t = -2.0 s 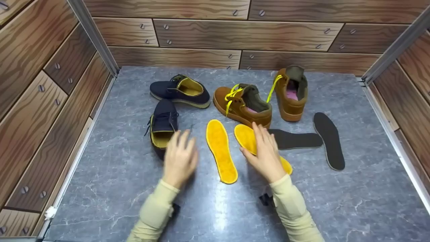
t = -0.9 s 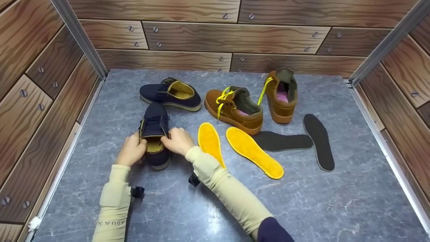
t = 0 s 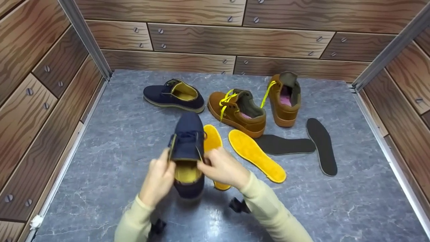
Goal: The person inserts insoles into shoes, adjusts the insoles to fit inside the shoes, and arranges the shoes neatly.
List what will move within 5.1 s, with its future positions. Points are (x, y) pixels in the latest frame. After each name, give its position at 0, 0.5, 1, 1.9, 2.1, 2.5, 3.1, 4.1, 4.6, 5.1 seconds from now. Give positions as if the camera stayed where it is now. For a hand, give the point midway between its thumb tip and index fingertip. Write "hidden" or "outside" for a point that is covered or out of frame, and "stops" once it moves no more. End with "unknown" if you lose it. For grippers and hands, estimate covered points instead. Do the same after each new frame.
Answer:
navy shoe with yellow lining: (188, 155) (195, 179) (200, 182) (222, 175) (223, 175) (221, 180) (221, 180) (221, 180) (221, 180) (224, 178)
yellow insole: (215, 149) (215, 149) (215, 155) (244, 141) (248, 140) (245, 143) (231, 156) (235, 163) (239, 164) (250, 156)
left hand: (182, 156) (188, 182) (193, 187) (214, 178) (216, 176) (216, 173) (224, 149) (233, 154) (235, 155) (237, 170)
right hand: (210, 168) (221, 187) (226, 160) (254, 139) (258, 138) (254, 141) (243, 158) (239, 154) (240, 153) (252, 145)

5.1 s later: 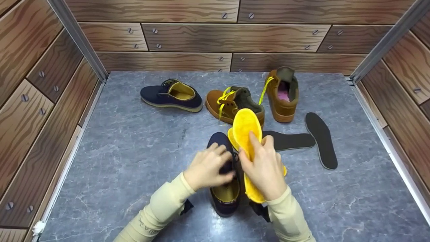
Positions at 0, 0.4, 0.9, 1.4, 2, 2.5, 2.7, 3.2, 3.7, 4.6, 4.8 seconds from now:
yellow insole: (249, 153) (249, 155) (248, 156) (248, 157) (248, 158) (248, 159) (248, 159) (247, 160) (252, 161) (255, 164) (252, 169)
left hand: (237, 167) (233, 169) (229, 159) (229, 147) (227, 156) (234, 159) (234, 169) (238, 185) (241, 176) (241, 159) (234, 157)
right hand: (251, 142) (250, 144) (249, 145) (248, 146) (249, 147) (249, 149) (249, 149) (248, 149) (252, 149) (254, 151) (251, 156)

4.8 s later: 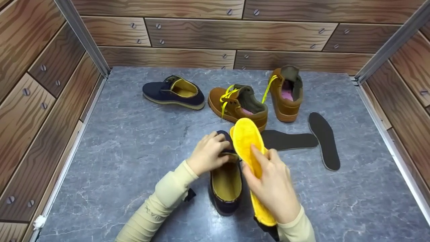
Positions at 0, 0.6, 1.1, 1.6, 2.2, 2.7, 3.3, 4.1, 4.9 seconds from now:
yellow insole: (254, 169) (245, 190) (239, 203) (235, 201) (231, 200) (232, 199) (225, 188) (222, 187) (220, 188)
right hand: (253, 156) (243, 184) (239, 211) (237, 204) (233, 201) (234, 198) (228, 179) (227, 171) (226, 170)

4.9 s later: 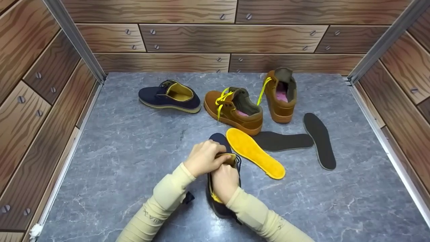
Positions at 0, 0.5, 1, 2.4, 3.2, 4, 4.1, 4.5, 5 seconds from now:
yellow insole: (218, 191) (219, 192) (217, 190) (219, 176) (220, 175) (218, 185) (222, 188) (223, 182) (223, 182)
left hand: (233, 159) (233, 158) (232, 159) (233, 159) (233, 161) (232, 160) (229, 158) (218, 172) (216, 172)
right hand: (223, 172) (223, 179) (223, 177) (226, 192) (228, 193) (225, 188) (227, 179) (241, 170) (243, 172)

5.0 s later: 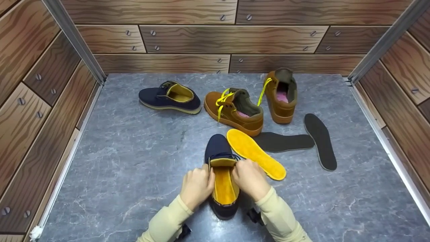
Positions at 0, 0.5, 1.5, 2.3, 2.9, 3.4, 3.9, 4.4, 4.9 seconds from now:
navy shoe with yellow lining: (222, 176) (218, 175) (160, 149) (153, 145) (151, 144) (159, 142) stops
yellow insole: (224, 183) (221, 181) (155, 154) (151, 149) stops
navy shoe with yellow lining: (170, 97) (170, 97) (170, 97) (170, 97) (170, 97) (170, 97) (171, 96) (170, 97) (174, 105)
left hand: (216, 173) (214, 173) (150, 149) (145, 145) (145, 146) (158, 126) (178, 109) (183, 109) (184, 113)
right hand: (244, 173) (241, 172) (179, 150) (173, 144) (171, 144) (184, 128) (203, 108) (199, 108) (195, 113)

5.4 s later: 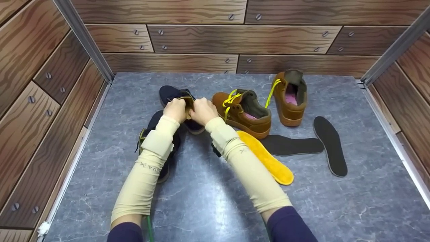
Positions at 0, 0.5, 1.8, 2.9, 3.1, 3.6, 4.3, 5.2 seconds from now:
navy shoe with yellow lining: (183, 108) (184, 108) (200, 103) (224, 178) (226, 185) (227, 186) (227, 186) (227, 181)
left hand: (192, 113) (191, 110) (202, 109) (227, 186) (229, 194) (227, 198) (228, 177) (225, 168)
right hand: (202, 114) (206, 114) (220, 114) (243, 194) (245, 200) (244, 200) (240, 181) (239, 172)

